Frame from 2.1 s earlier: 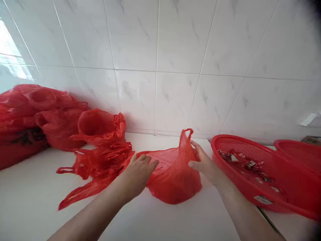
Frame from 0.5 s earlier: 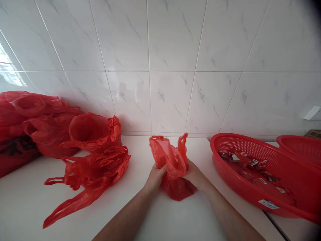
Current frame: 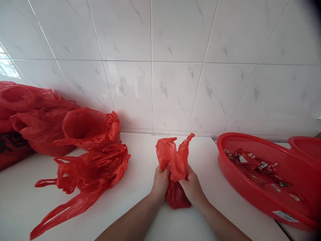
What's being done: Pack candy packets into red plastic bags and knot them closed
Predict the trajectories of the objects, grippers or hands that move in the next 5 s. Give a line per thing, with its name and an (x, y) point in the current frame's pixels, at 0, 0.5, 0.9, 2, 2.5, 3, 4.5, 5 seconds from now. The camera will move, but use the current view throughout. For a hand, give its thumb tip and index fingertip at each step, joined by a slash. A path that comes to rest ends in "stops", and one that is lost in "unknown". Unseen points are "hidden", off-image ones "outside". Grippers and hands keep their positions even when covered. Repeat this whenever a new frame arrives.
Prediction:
red plastic bag with candy packets: (176, 175) (181, 183) (181, 185) (180, 195) (183, 204) (181, 206) (174, 178) (175, 180)
left hand: (175, 167)/(174, 170) (176, 171)/(181, 161) (168, 162)/(174, 162) unknown
right hand: (177, 170)/(176, 166) (178, 166)/(180, 156) (190, 161)/(188, 159) (175, 172)/(176, 159) (177, 171)/(176, 175) (178, 173)/(174, 169) (199, 161)/(200, 159) (177, 188)/(174, 169)

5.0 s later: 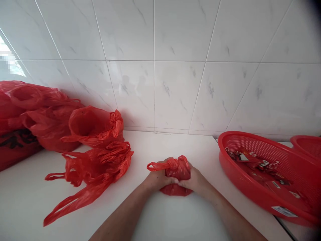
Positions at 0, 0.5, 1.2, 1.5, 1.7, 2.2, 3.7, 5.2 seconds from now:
red plastic bag with candy packets: (177, 176) (176, 178) (177, 179) (178, 180) (179, 182) (175, 175) (175, 176) (181, 184)
right hand: (178, 183)/(175, 165) (178, 172)/(179, 177) (179, 172)/(178, 168) (179, 169)/(179, 172) (182, 169)/(179, 166) (201, 156)/(202, 159) (190, 161)/(187, 162) (180, 167)/(178, 171)

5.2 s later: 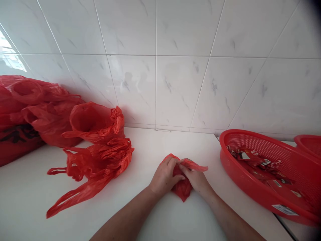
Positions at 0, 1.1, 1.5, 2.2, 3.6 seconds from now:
left hand: (182, 177)/(182, 168) (178, 169)/(182, 166) (176, 170)/(179, 173) (175, 171)/(176, 174) (177, 179)/(181, 178)
right hand: (181, 164)/(179, 167) (179, 169)/(184, 170) (180, 173)/(180, 170) (182, 172)/(180, 169) (188, 163)/(191, 162)

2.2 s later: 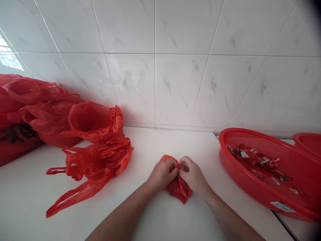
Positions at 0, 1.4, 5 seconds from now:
red plastic bag with candy packets: (178, 183) (185, 182) hidden
left hand: (174, 170)/(175, 173) (176, 178)/(181, 177) unknown
right hand: (181, 171)/(179, 168) (187, 162)/(190, 161) (193, 157)/(191, 160)

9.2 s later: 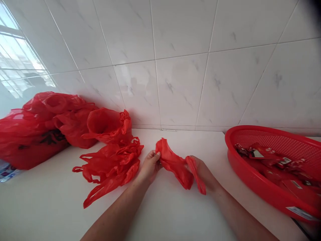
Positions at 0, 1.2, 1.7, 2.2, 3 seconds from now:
empty red plastic bag: (177, 165) (170, 161) (174, 155) (170, 154) (167, 157)
left hand: (161, 152)/(160, 155) (152, 153)/(151, 150) (148, 149)/(150, 149) (144, 147)/(152, 148) unknown
right hand: (185, 167)/(189, 167) (191, 160)/(191, 161) (202, 153)/(206, 161) (189, 160)/(188, 159) (191, 155)/(188, 160)

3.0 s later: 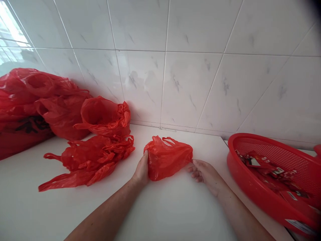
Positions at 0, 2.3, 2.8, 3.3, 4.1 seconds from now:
empty red plastic bag: (168, 159) (162, 153) (167, 158) (189, 179) (187, 182)
right hand: (194, 159)/(190, 163) (197, 167)/(197, 170) (197, 163)/(199, 166) (187, 169)/(184, 173) unknown

